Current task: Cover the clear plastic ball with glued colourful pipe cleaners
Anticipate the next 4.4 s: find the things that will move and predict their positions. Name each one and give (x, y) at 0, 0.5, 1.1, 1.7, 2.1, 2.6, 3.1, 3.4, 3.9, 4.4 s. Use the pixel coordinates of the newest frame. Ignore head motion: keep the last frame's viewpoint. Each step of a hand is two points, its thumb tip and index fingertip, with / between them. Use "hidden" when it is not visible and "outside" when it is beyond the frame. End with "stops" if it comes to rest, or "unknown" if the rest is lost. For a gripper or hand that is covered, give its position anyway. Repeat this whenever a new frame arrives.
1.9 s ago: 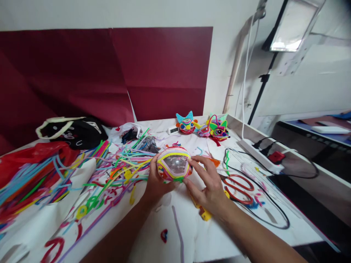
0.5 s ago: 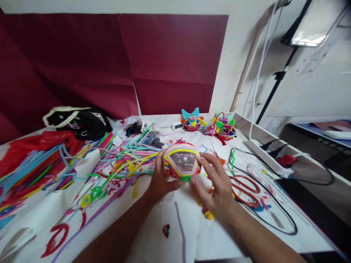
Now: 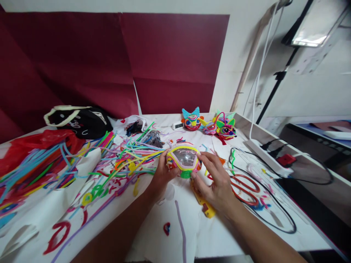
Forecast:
left hand: (180, 167)/(172, 148) (173, 159)/(175, 150) (173, 159)/(171, 153) (173, 161)/(171, 152) stops

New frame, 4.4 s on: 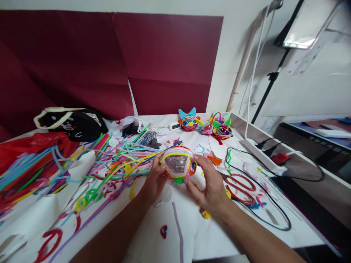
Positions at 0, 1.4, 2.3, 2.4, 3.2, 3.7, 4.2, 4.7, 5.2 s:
clear plastic ball decorated with pipe cleaners: (178, 164) (178, 165) (161, 152) (161, 152) (164, 154) (166, 155) (170, 158) (184, 169) (188, 173)
left hand: (167, 164)/(166, 151) (173, 168)/(167, 152) (157, 153)/(153, 144) (157, 153)/(154, 144) unknown
right hand: (187, 180)/(193, 158) (197, 167)/(200, 155) (186, 187)/(183, 189) (185, 191)/(181, 194) (164, 217)/(168, 207) (168, 217)/(166, 211) (183, 179)/(183, 165) (183, 184)/(190, 149) (188, 185)/(198, 150)

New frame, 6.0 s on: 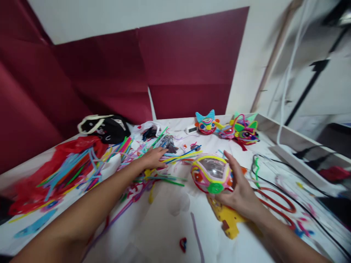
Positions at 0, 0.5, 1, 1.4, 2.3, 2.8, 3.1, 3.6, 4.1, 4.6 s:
clear plastic ball decorated with pipe cleaners: (212, 175) (211, 175) (209, 178) (208, 178) (206, 181) (205, 180) (206, 180) (203, 176) (183, 171) (184, 172)
bunch of mixed-colour pipe cleaners: (165, 157) (155, 151) (149, 144) (148, 135) (151, 150) (157, 152) (152, 153) (148, 156) (148, 153) (153, 154)
left hand: (166, 166)/(168, 151) (152, 156)/(152, 154) (145, 147)/(143, 150) (146, 136)/(143, 140) (147, 153)/(147, 151) (166, 153)/(169, 149) (167, 153)/(167, 146) (163, 156)/(162, 150) (160, 153)/(159, 152) (164, 151)/(163, 150)
right hand: (210, 192)/(225, 152) (210, 192)/(222, 154) (209, 194)/(220, 156) (207, 194)/(219, 157) (207, 197)/(217, 159) (206, 200)/(216, 157) (207, 201)/(216, 155) (203, 194)/(213, 153) (185, 189)/(188, 151) (189, 193)/(190, 153)

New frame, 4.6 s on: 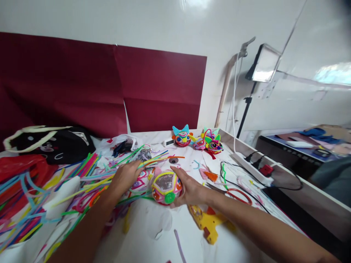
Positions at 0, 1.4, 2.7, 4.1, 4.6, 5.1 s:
bunch of mixed-colour pipe cleaners: (129, 172) (130, 173) (126, 179) stops
orange pipe cleaner: (152, 161) (156, 163) (199, 152) (213, 203) (185, 186) (189, 206)
left hand: (142, 167)/(141, 167) (142, 169)/(143, 170) (143, 160)/(143, 151) (171, 215)/(174, 209) (148, 195)/(150, 192) (145, 228)/(153, 220)
right hand: (172, 210)/(171, 167) (181, 160)/(181, 164) (234, 160)/(231, 166) (247, 207)/(239, 210) (214, 190)/(214, 197) (221, 207)/(215, 208)

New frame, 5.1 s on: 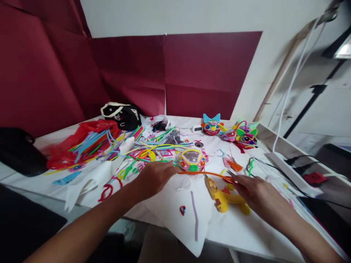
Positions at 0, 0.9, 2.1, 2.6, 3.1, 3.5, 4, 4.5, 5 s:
orange pipe cleaner: (206, 173) (189, 175) (163, 141) (166, 141) (166, 144) (166, 146) (165, 146) (155, 145) (155, 145)
teal pipe cleaner: hidden hidden hidden hidden hidden (170, 148) (186, 135) (203, 144) (206, 163)
left hand: (172, 172)/(177, 172) (147, 167)/(156, 165) (139, 147)/(141, 147) (153, 147)/(153, 143) (160, 145)/(160, 147) (163, 148)/(161, 149) (161, 148)/(161, 151) (169, 144)/(170, 146) (174, 155)/(175, 156)
right hand: (235, 184)/(229, 185) (223, 187)/(222, 195) (184, 147)/(183, 144) (184, 145)/(184, 142) (183, 146)/(183, 143) (183, 145)/(183, 143) (203, 122)/(207, 125) (236, 142)/(242, 143) (240, 169)/(246, 173)

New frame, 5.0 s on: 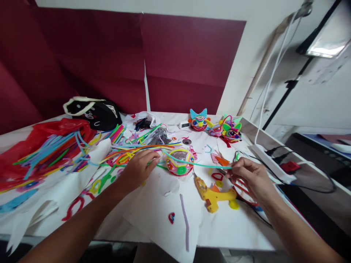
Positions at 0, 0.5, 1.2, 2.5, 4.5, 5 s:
teal pipe cleaner: (195, 164) (196, 163) (201, 155) (206, 152) hidden hidden
green pipe cleaner: hidden hidden hidden hidden (190, 126) (213, 157)
left hand: (159, 159)/(160, 159) (131, 192)/(133, 185) (126, 199)/(129, 192) unknown
right hand: (230, 168)/(235, 172) (229, 164)/(235, 168) (233, 148)/(234, 151) (238, 144)/(240, 147) unknown

